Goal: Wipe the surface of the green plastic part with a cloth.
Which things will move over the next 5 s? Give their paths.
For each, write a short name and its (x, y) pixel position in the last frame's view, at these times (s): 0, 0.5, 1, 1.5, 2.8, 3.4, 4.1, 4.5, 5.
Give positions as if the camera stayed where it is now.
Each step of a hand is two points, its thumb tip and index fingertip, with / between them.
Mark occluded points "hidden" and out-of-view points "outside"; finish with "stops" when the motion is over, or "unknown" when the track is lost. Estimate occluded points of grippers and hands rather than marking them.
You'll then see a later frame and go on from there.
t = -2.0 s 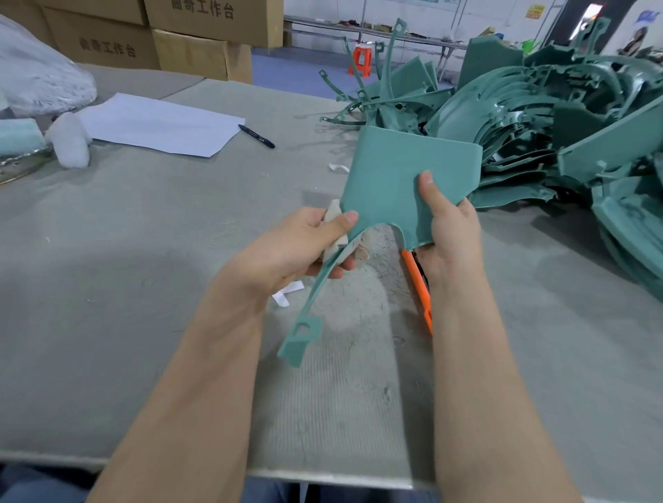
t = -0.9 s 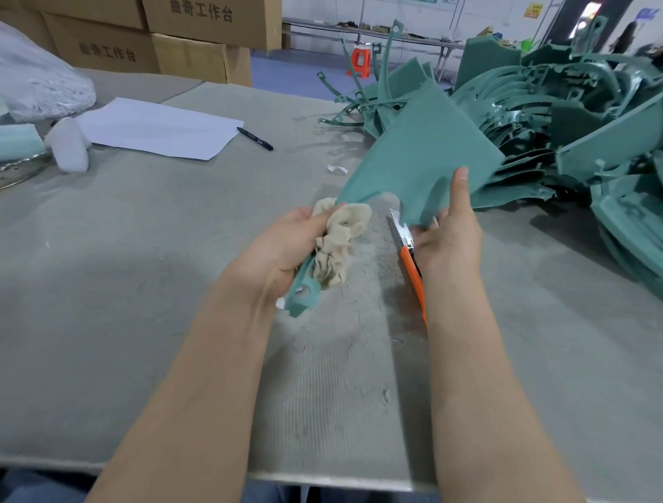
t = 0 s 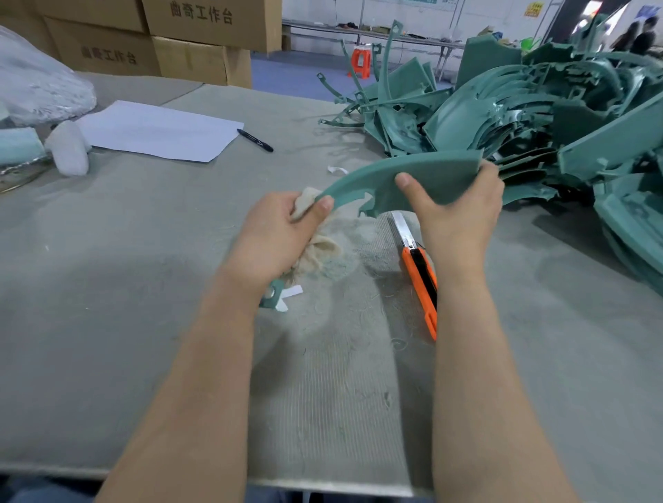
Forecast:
green plastic part with long arm: (425, 176) (430, 182) (430, 184) (419, 186) (422, 183) (361, 196) (337, 165) (321, 153) (332, 142)
beige cloth: (311, 244) (290, 220) (282, 214) (231, 167) (253, 201) (304, 152) (356, 234) (327, 244) (299, 194)
left hand: (331, 192)/(313, 227) (294, 175)/(299, 204) (254, 168)/(270, 188) (198, 171)/(233, 152) (199, 183)/(233, 191) (299, 169)/(320, 160) (328, 188)/(335, 184) (297, 166)/(309, 162) (293, 162)/(321, 155)
right hand: (398, 171)/(463, 156) (417, 168)/(475, 185) (430, 171)/(483, 184) (424, 170)/(480, 171) (430, 167)/(470, 184) (401, 173)/(395, 192) (345, 180)/(342, 179) (300, 250)/(293, 203) (296, 190)/(293, 148)

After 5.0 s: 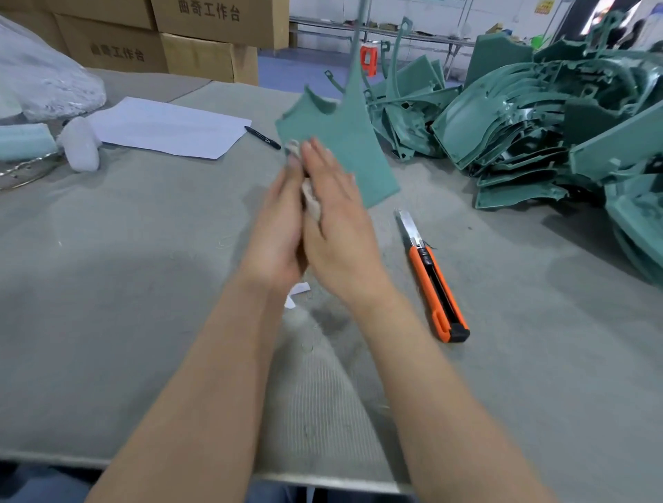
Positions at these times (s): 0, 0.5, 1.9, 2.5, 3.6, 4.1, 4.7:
green plastic part with long arm: (342, 140) (361, 199) (343, 192) (325, 222) (344, 217) (324, 205) (331, 215)
beige cloth: (308, 192) (433, 183) (442, 145) (522, 202) (476, 187) (456, 186) (501, 185)
left hand: (302, 159)/(331, 153) (319, 174)/(343, 180) (338, 202)/(340, 185) (317, 225)/(323, 210) (320, 208)/(324, 193) (305, 197)/(306, 182) (308, 204)/(313, 193)
right hand: (305, 188)/(303, 145) (408, 164)/(388, 190) (433, 166)/(415, 157) (528, 206)/(538, 194) (483, 179)/(449, 194) (473, 175)/(478, 174) (525, 170)/(515, 157)

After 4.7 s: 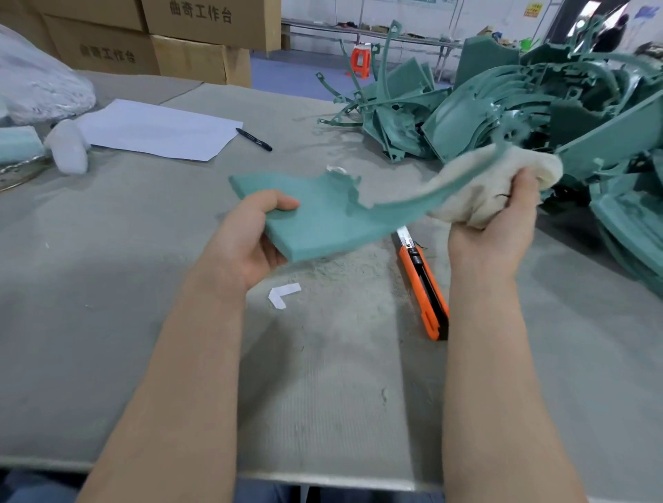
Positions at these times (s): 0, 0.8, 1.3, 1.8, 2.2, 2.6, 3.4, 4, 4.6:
green plastic part with long arm: (321, 216) (289, 166) (342, 199) (316, 191) (326, 204) (285, 162) (299, 167) (292, 136) (323, 172)
beige cloth: (487, 185) (370, 218) (413, 189) (410, 190) (403, 172) (316, 167) (377, 197) (343, 195) (393, 189)
left hand: (298, 205)/(303, 194) (285, 176)/(280, 161) (332, 203)/(345, 202) (304, 196)/(308, 190) (322, 203)/(332, 200) (302, 186)/(317, 180) (291, 179)/(297, 172) (291, 163)/(317, 154) (318, 182)/(322, 174)
right hand: (510, 170)/(500, 157) (384, 182)/(370, 199) (402, 170)/(388, 191) (419, 181)/(428, 175) (410, 161)/(421, 153) (308, 199)/(309, 191) (407, 172)/(390, 165) (310, 203)/(318, 211) (388, 176)/(375, 170)

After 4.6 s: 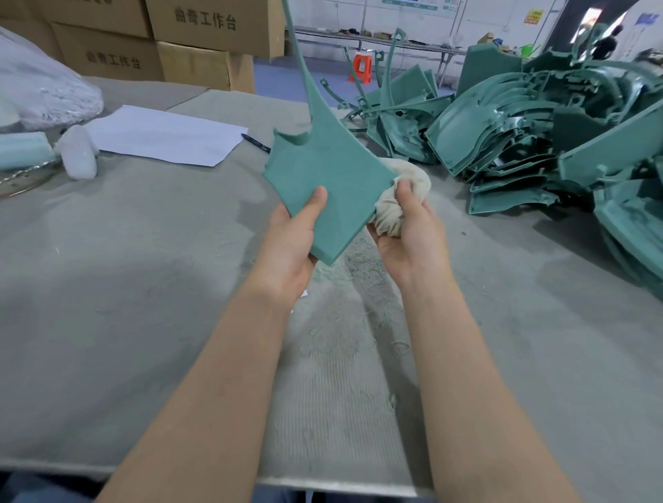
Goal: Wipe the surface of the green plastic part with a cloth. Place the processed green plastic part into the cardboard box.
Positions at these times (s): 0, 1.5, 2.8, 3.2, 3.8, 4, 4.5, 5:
green plastic part with long arm: (329, 178) (277, 162) (373, 155) (369, 155) (209, 123) outside hidden hidden
beige cloth: (399, 195) (323, 258) (397, 234) (389, 233) (293, 225) (2, 224) outside (63, 149)
left hand: (325, 188)/(329, 181) (276, 174)/(282, 166) (336, 195)/(348, 186) (346, 199)/(349, 204) (196, 160)/(195, 144) outside unknown
right hand: (394, 182)/(381, 176) (317, 202)/(306, 244) (389, 191)/(386, 197) (381, 191)/(376, 196) (257, 179)/(262, 200) outside unknown

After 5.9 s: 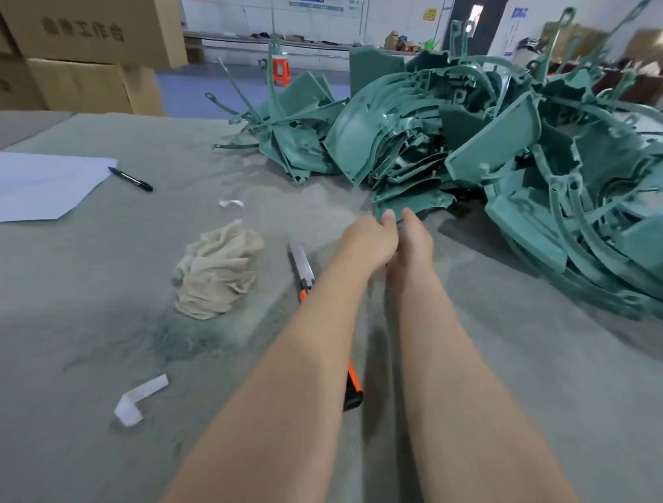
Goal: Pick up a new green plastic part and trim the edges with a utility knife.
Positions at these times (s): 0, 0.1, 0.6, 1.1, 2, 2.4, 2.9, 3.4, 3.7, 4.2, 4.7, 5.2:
green plastic part with long arm: (412, 203) (413, 204) (398, 204) (223, 178) (130, 179) (225, 195) (171, 222) (166, 207) (126, 278) (135, 287) (131, 288) (151, 240)
green plastic part with long arm: hidden hidden (409, 189) (230, 252) (266, 214) (262, 254) stops
orange utility knife: (309, 296) (309, 296) (309, 296) (309, 296) (309, 296) (309, 296) (280, 263) (299, 273) (300, 234) (303, 230) (283, 238) (229, 259)
left hand: (387, 211)/(381, 232) (386, 210)/(380, 231) (364, 211)/(363, 207) (219, 220)/(217, 242) (76, 191)/(87, 208) (192, 198)/(201, 197) (112, 235)/(114, 234) (139, 220)/(129, 216) (58, 295)/(76, 284) (58, 310)/(81, 301) (60, 312)/(87, 303) (77, 264)/(96, 259)
right hand: (397, 212)/(389, 213) (402, 207)/(388, 216) (397, 212)/(385, 222) (199, 97)/(193, 123) (311, 217)/(350, 202) (285, 291)/(317, 285) (282, 204)/(298, 199) (306, 214)/(304, 227) (292, 204)/(302, 234) (294, 204)/(309, 219) (273, 208)/(280, 221) (207, 239)/(222, 238)

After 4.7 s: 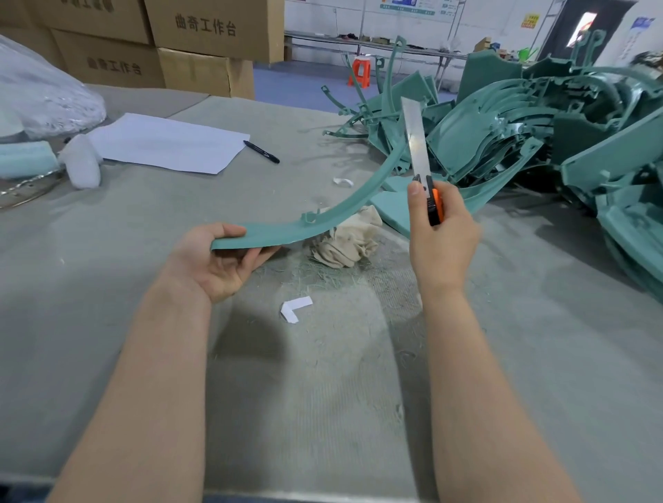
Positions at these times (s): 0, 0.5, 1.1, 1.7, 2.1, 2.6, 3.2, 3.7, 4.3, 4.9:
green plastic part with long arm: (275, 233) (297, 198) (302, 178) (306, 196) (294, 185) (308, 197) (311, 182) (288, 184) (335, 203) (315, 220)
orange utility knife: (431, 202) (386, 213) (323, 222) (359, 217) (306, 238) (368, 213) (332, 222) (301, 242) (411, 228) (404, 222)
left hand: (249, 234)/(266, 231) (268, 202)/(283, 199) (283, 201)/(296, 190) (295, 207)/(302, 204) (279, 201)/(292, 195) (295, 208)/(300, 201) (288, 207)/(298, 201) (278, 199)/(288, 188) (275, 173)/(294, 192) (278, 191)/(276, 230)
right hand: (419, 180)/(415, 193) (363, 197)/(365, 200) (297, 216)/(306, 231) (345, 199)/(349, 216) (282, 231)/(294, 237) (351, 194)/(357, 205) (310, 209)/(321, 217) (274, 236)/(287, 236) (384, 215)/(399, 220) (409, 159)/(384, 222)

